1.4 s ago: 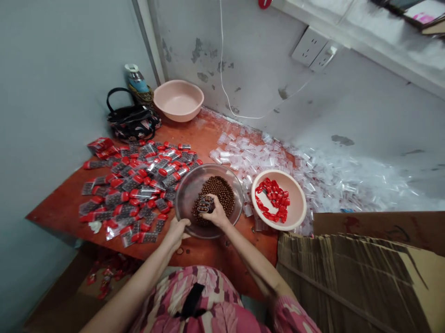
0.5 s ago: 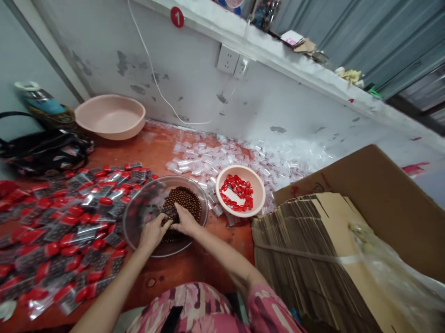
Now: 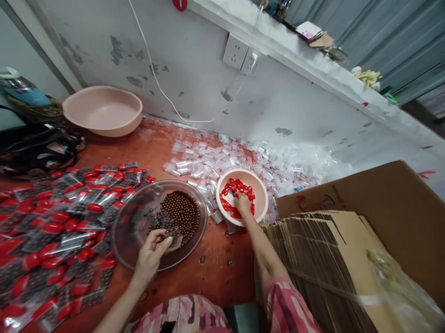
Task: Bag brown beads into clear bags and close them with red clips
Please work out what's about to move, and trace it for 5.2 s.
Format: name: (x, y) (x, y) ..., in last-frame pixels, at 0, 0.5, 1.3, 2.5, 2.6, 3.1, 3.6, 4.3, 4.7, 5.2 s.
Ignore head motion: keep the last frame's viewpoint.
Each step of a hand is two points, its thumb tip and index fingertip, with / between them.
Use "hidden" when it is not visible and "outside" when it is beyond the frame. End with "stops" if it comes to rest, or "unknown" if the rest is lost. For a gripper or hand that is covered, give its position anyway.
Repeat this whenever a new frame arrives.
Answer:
clear bag of brown beads: (172, 240) (178, 226) (148, 240) (147, 231) (147, 232) (139, 242) (149, 236) (148, 243) (156, 243) (158, 250)
red clips: hidden (221, 195) (158, 231) (188, 225) (187, 227) hidden hidden (174, 235) (176, 230) (165, 241)
left hand: (169, 239)/(166, 233) (177, 228)/(179, 218) (143, 247)/(148, 230) (136, 230)/(149, 214) (139, 233)/(150, 215) (136, 246)/(139, 225) (148, 243)/(153, 225) (147, 242)/(151, 226) (151, 246)/(160, 226) (159, 251)/(165, 236)
right hand: (235, 198)/(235, 195) (222, 199)/(218, 191) (162, 236)/(148, 220) (188, 219)/(188, 208) (187, 220)/(186, 208) (174, 235)/(174, 235) (162, 228)/(159, 223) (176, 224)/(170, 216) (175, 228)/(173, 214) (170, 248)/(159, 236)

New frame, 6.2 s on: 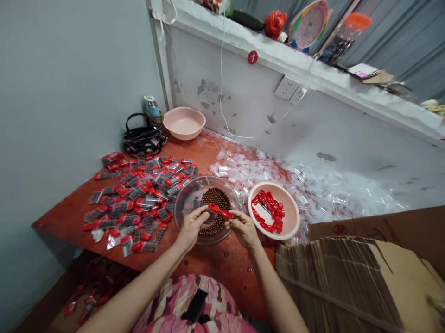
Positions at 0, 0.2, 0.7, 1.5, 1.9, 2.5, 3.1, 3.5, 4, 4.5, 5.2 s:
clear bag of brown beads: (211, 216) (216, 220) (212, 220) (156, 182) hidden hidden hidden hidden hidden hidden hidden
red clips: (220, 211) (222, 216) (216, 214) (162, 176) hidden hidden hidden hidden hidden hidden hidden
left hand: (209, 214)/(211, 206) (214, 219)/(217, 212) (211, 217)/(216, 211) (159, 180)/(158, 174) (198, 211)/(203, 202) (204, 214)/(205, 201) (183, 224)/(186, 211) (181, 224)/(185, 214) (203, 215)/(206, 208) (211, 216)/(215, 210) (210, 218)/(211, 211)
right hand: (232, 218)/(230, 210) (230, 217)/(228, 214) (219, 215)/(217, 212) (210, 214)/(210, 209) (208, 216)/(210, 214) (205, 211)/(205, 203) (214, 216)/(213, 218) (200, 229)/(192, 221) (208, 216)/(208, 209) (219, 219)/(213, 211) (216, 223)/(217, 218)

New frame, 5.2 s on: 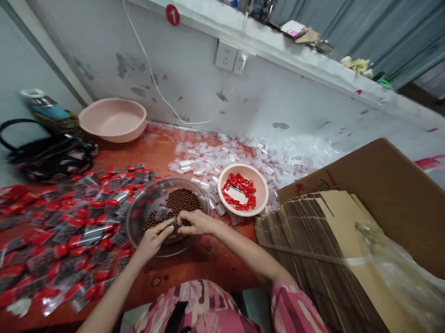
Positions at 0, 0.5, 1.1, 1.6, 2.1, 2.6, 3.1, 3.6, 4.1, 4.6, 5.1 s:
clear bag of brown beads: (174, 227) (172, 218) (173, 207) (178, 205) (152, 228) (143, 239) (151, 240) (155, 236) (162, 234) (159, 238) (158, 241)
red clips: hidden hidden hidden (225, 183) (212, 192) (194, 205) (166, 226) (176, 221) (164, 226) (163, 231) (162, 234)
left hand: (174, 228)/(176, 218) (170, 221)/(172, 213) (171, 207)/(175, 201) (166, 201)/(180, 197) (149, 231)/(152, 221) (141, 244)/(144, 230) (152, 243)/(155, 231) (151, 241)/(156, 227) (162, 236)/(167, 224) (159, 237)/(163, 227) (159, 239)/(165, 229)
right hand: (181, 231)/(181, 226) (196, 207)/(198, 208) (228, 182)/(230, 182) (225, 186)/(225, 181) (184, 223)/(184, 221) (183, 225)/(185, 227) (155, 234)/(153, 230) (176, 212)/(169, 212) (169, 227)/(164, 221) (166, 236)/(158, 225) (167, 241)/(157, 233)

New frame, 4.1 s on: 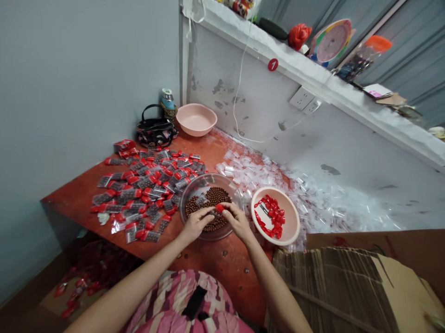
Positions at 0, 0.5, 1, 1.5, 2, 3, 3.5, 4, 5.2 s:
left hand: (212, 216)/(216, 209) (211, 215)/(214, 209) (213, 217)/(217, 211) (216, 217)/(220, 212) (215, 214)/(221, 208) (200, 196)/(204, 188) (211, 206)/(213, 198) (207, 213)/(209, 206) (208, 207)/(209, 203)
right hand: (224, 211)/(220, 205) (221, 216)/(217, 206) (220, 221)/(215, 211) (230, 218)/(228, 210) (221, 211)/(218, 210) (210, 212)/(211, 207) (216, 214)/(216, 208) (218, 206)/(217, 205) (219, 210)/(217, 205)

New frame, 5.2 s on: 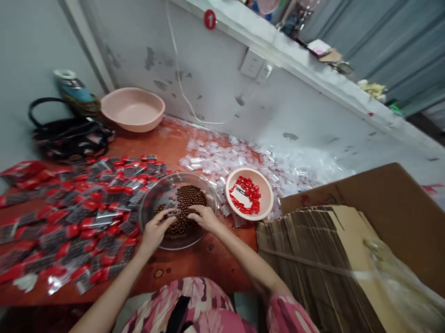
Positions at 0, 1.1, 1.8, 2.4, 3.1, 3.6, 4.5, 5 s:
clear bag of brown beads: (171, 216) (196, 198) (181, 216) (171, 226) (171, 226) (178, 229) (181, 228) (189, 230)
red clips: hidden hidden hidden (197, 210) (200, 218) (182, 225) (188, 220) (194, 224)
left hand: (176, 217)/(177, 210) (181, 192)/(198, 193) (181, 217)/(183, 209) (172, 230)/(175, 221) (173, 230)/(176, 220) (178, 231)/(183, 221) (180, 225)/(182, 214) (187, 230)/(191, 220)

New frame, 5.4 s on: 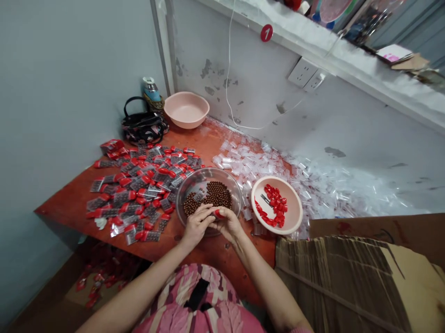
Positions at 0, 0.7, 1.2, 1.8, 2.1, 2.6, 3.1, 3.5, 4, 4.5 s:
clear bag of brown beads: (213, 217) (158, 177) hidden hidden hidden hidden hidden hidden hidden hidden
red clips: (218, 213) (165, 171) hidden hidden hidden hidden hidden hidden hidden hidden
clear bag of brown beads: (199, 196) (199, 193) (200, 190) (187, 203) (188, 204) (202, 204) (216, 199) (221, 195) (225, 200) (227, 204)
left hand: (212, 217)/(217, 209) (164, 177)/(162, 170) (198, 196)/(201, 188) (187, 207)/(189, 195) (189, 207)/(191, 197) (203, 207)/(205, 198) (213, 197)/(214, 193) (222, 196)/(222, 191) (222, 206)/(224, 200) (225, 204)/(225, 199)
right hand: (220, 211)/(215, 210) (203, 195)/(205, 192) (203, 193)/(203, 194) (199, 193)/(196, 193) (203, 191)/(200, 189) (220, 202)/(216, 198) (223, 210)/(221, 205) (227, 204)/(224, 201) (234, 203)/(230, 197) (262, 205)/(261, 206)

